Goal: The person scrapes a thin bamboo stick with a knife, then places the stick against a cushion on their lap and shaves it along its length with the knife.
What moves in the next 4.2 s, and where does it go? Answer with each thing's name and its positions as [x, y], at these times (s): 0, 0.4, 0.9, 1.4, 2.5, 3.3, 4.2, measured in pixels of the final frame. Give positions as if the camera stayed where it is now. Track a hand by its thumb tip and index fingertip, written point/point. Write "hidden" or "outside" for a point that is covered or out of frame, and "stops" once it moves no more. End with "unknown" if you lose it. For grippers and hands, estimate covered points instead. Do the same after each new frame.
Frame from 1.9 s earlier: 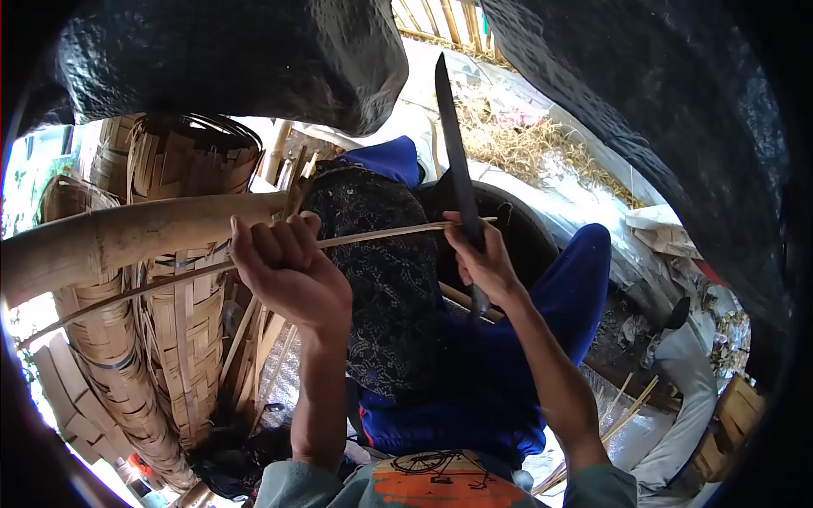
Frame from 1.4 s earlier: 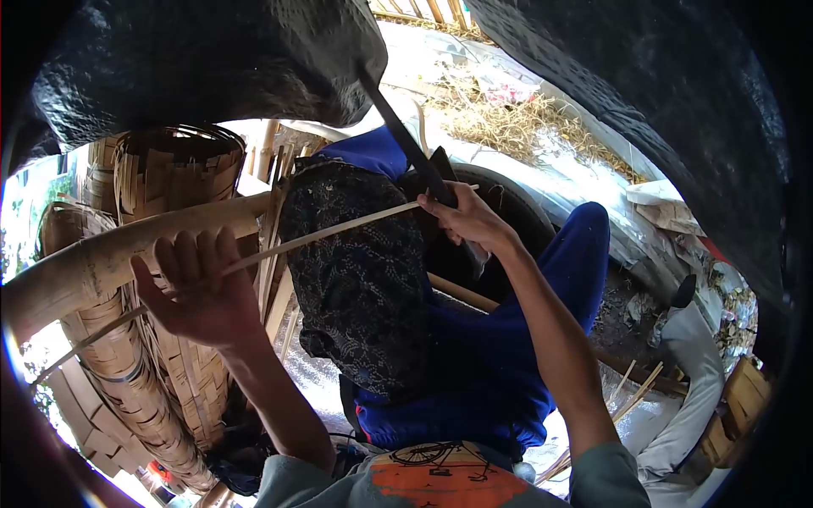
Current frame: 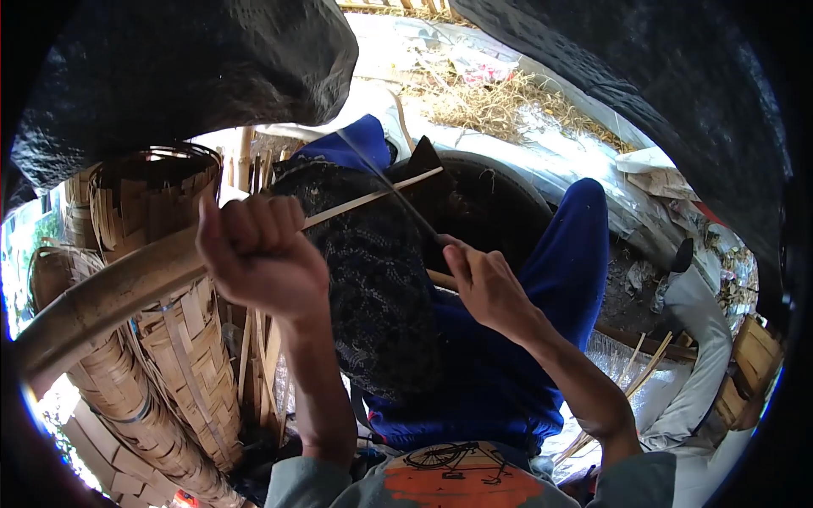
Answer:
thin bamboo stick: [309, 222] [312, 220] [316, 217] [333, 210] [342, 190] [255, 207] [255, 208]
long dark-bladed knife: [410, 208] [412, 195] [429, 175] [420, 164] [404, 186] [414, 177] [440, 157]
left hand: [192, 214]/[241, 258] [195, 212]/[244, 259] [200, 209]/[247, 257] [208, 198]/[260, 251] [251, 170]/[287, 213] [277, 153]/[309, 198] [271, 155]/[305, 198]
right hand: [451, 247]/[446, 233] [448, 243]/[446, 241] [471, 231]/[466, 237] [465, 218]/[460, 250] [443, 226]/[451, 256] [445, 220]/[448, 244] [470, 192]/[451, 229]

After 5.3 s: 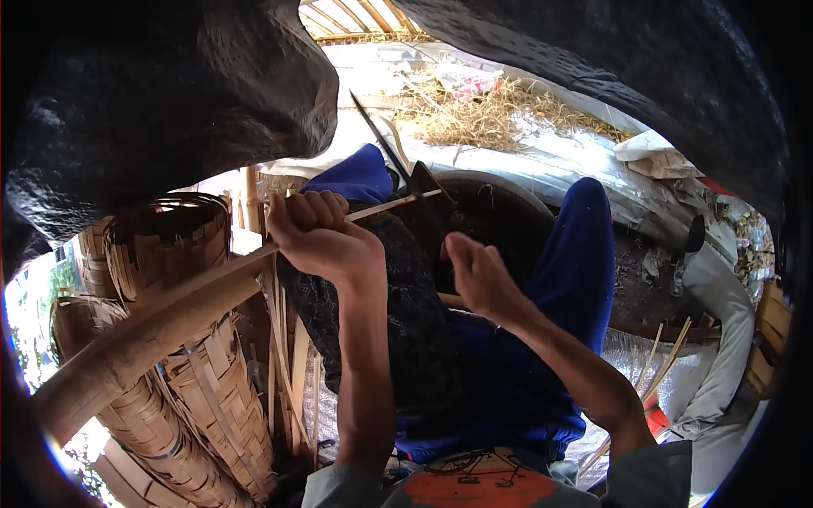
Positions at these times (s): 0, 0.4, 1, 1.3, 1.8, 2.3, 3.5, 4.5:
thin bamboo stick: [258, 254] [259, 256] [280, 236] [293, 231] [286, 245] [281, 242] [269, 239] [265, 229]
long dark-bladed knife: [418, 197] [424, 192] [433, 205] [414, 209] [411, 197] [405, 192] [411, 206] [417, 194]
left hand: [267, 190]/[301, 227] [264, 199]/[297, 237] [281, 186]/[320, 224] [302, 172]/[337, 215] [287, 201]/[326, 230] [292, 193]/[329, 224] [305, 183]/[337, 217] [302, 178]/[333, 212]
right hand: [451, 238]/[452, 265] [455, 229]/[454, 259] [466, 246]/[456, 283] [449, 246]/[453, 283] [441, 235]/[454, 268] [440, 238]/[446, 260] [446, 242]/[451, 262] [452, 237]/[453, 259]

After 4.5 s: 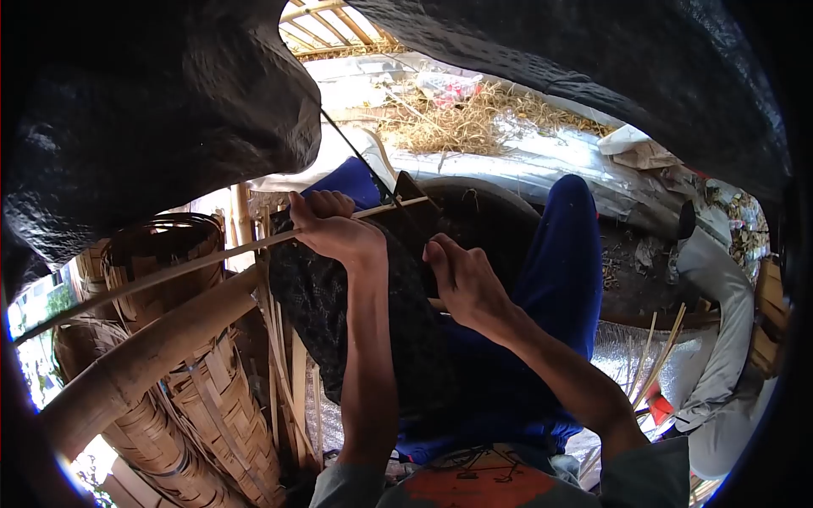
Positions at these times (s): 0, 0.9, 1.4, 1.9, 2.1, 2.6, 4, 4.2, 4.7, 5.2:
thin bamboo stick: [254, 245] [243, 245] [257, 229] [254, 212] [255, 214] [256, 212] [254, 208] [249, 210] [251, 210] [258, 202]
long dark-bladed knife: [396, 203] [420, 196] [404, 198] [397, 197] [385, 191] [381, 184] [397, 185] [404, 190] [402, 194] [414, 192]
left hand: [286, 195]/[317, 226] [275, 192]/[303, 222] [275, 178]/[305, 207] [265, 171]/[297, 196] [269, 173]/[300, 197] [270, 173]/[300, 199] [264, 171]/[289, 199] [264, 175]/[289, 199] [264, 177]/[287, 199] [278, 164]/[302, 191]
right hand: [432, 242]/[436, 264] [436, 263]/[443, 256] [440, 236]/[449, 269] [430, 227]/[444, 252] [417, 226]/[432, 255] [413, 214]/[420, 246] [428, 215]/[434, 239] [433, 219]/[444, 240] [427, 227]/[440, 247] [435, 224]/[445, 238]

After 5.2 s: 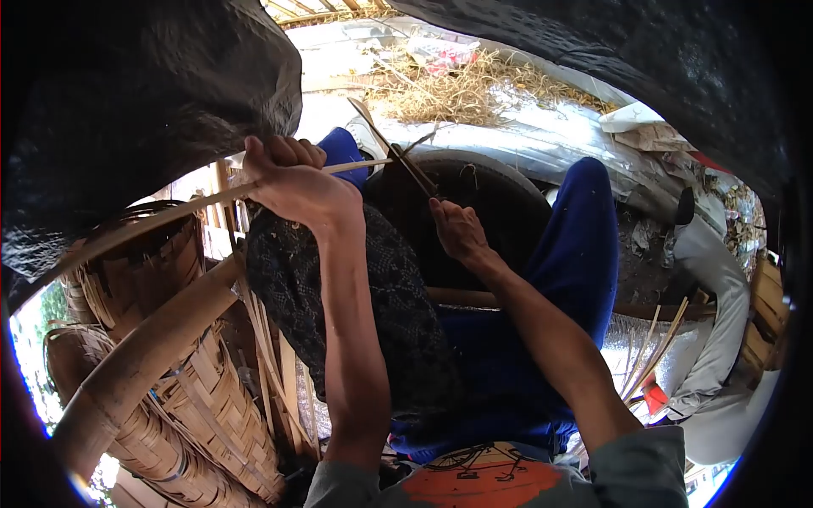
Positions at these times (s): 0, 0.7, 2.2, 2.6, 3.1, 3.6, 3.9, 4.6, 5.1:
thin bamboo stick: [224, 196] [221, 190] [351, 377] [366, 377] [360, 393] [371, 379] [361, 351] [349, 346] [355, 346]
long dark-bladed knife: [408, 168] [397, 157] [419, 240] [408, 188] [419, 167] [378, 151] [381, 164] [383, 299] [389, 298]
left hand: [246, 146]/[276, 178] [235, 151]/[263, 180] [319, 367]/[366, 390] [337, 368]/[382, 391] [393, 492]/[449, 470] [335, 332]/[340, 326] [353, 313]/[374, 330] [341, 319]/[353, 337] [343, 318]/[359, 330]
right hand: [432, 204]/[442, 218] [427, 202]/[433, 223] [453, 290]/[451, 259] [389, 224]/[412, 237] [397, 200]/[412, 209] [366, 205]/[381, 217] [368, 209]/[387, 214] [451, 349]/[477, 326] [459, 340]/[488, 316]

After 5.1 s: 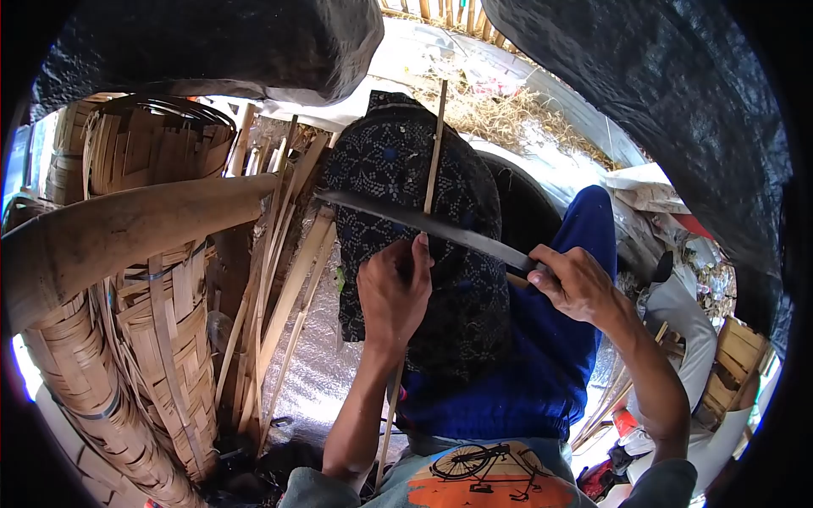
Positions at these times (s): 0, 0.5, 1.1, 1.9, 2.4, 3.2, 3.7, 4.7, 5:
thin bamboo stick: [417, 273] [421, 278] [414, 294] [417, 294] [436, 309] [432, 289] [434, 284] [423, 270] [420, 270]
long dark-bladed knife: [457, 235] [449, 233] [451, 244] [450, 234] [458, 206] [456, 246] [460, 203] [437, 237] [438, 225]
left hand: [422, 234]/[420, 261] [423, 239]/[425, 267] [417, 252]/[425, 282] [415, 252]/[418, 308] [439, 271]/[437, 320] [435, 264]/[425, 290] [436, 263]/[431, 295] [424, 242]/[417, 275] [421, 245]/[416, 275]
right hand: [525, 277]/[540, 269] [505, 273]/[530, 270] [516, 279]/[535, 268] [512, 269]/[537, 266] [499, 247]/[524, 248] [514, 282]/[534, 278] [509, 259]/[523, 253] [491, 268]/[519, 266] [493, 259]/[519, 257]

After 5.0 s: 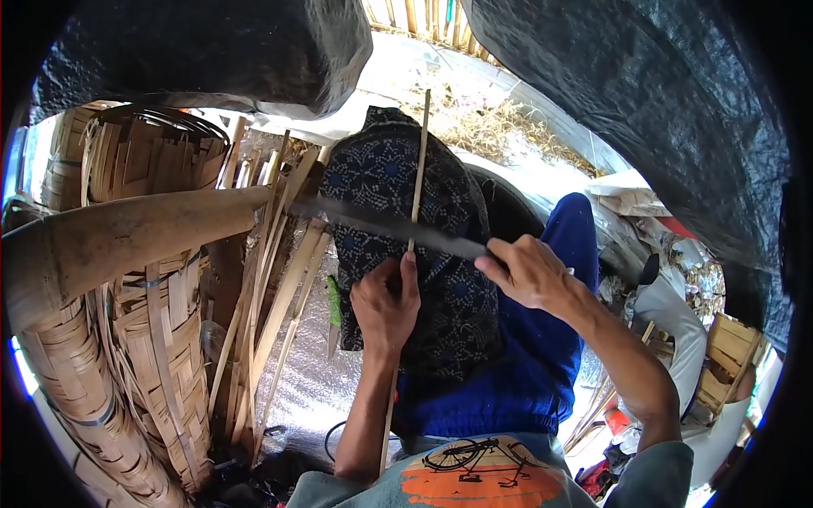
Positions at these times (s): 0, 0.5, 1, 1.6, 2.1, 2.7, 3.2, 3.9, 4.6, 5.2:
thin bamboo stick: [406, 277] [405, 280] [404, 283] [401, 281] [410, 286] [396, 286] [402, 282] [405, 282] [402, 275] [400, 293]
long dark-bladed knife: [423, 235] [429, 224] [457, 180] [445, 214] [462, 173] [436, 192] [425, 234] [436, 205] [428, 236] [456, 168]
left hand: [407, 253]/[403, 282] [406, 256]/[404, 283] [402, 255]/[400, 282] [402, 251]/[398, 281] [408, 257]/[403, 286] [400, 264]/[393, 294] [402, 263]/[396, 297] [405, 271]/[398, 300] [401, 266]/[394, 298] [398, 291]/[391, 323]
right hand: [475, 265]/[501, 263] [474, 256]/[503, 253] [495, 249]/[503, 207] [493, 270]/[511, 259] [507, 219]/[526, 222] [496, 237]/[520, 249] [492, 255]/[511, 264] [500, 240]/[522, 238] [490, 263]/[520, 262] [499, 203]/[516, 210]

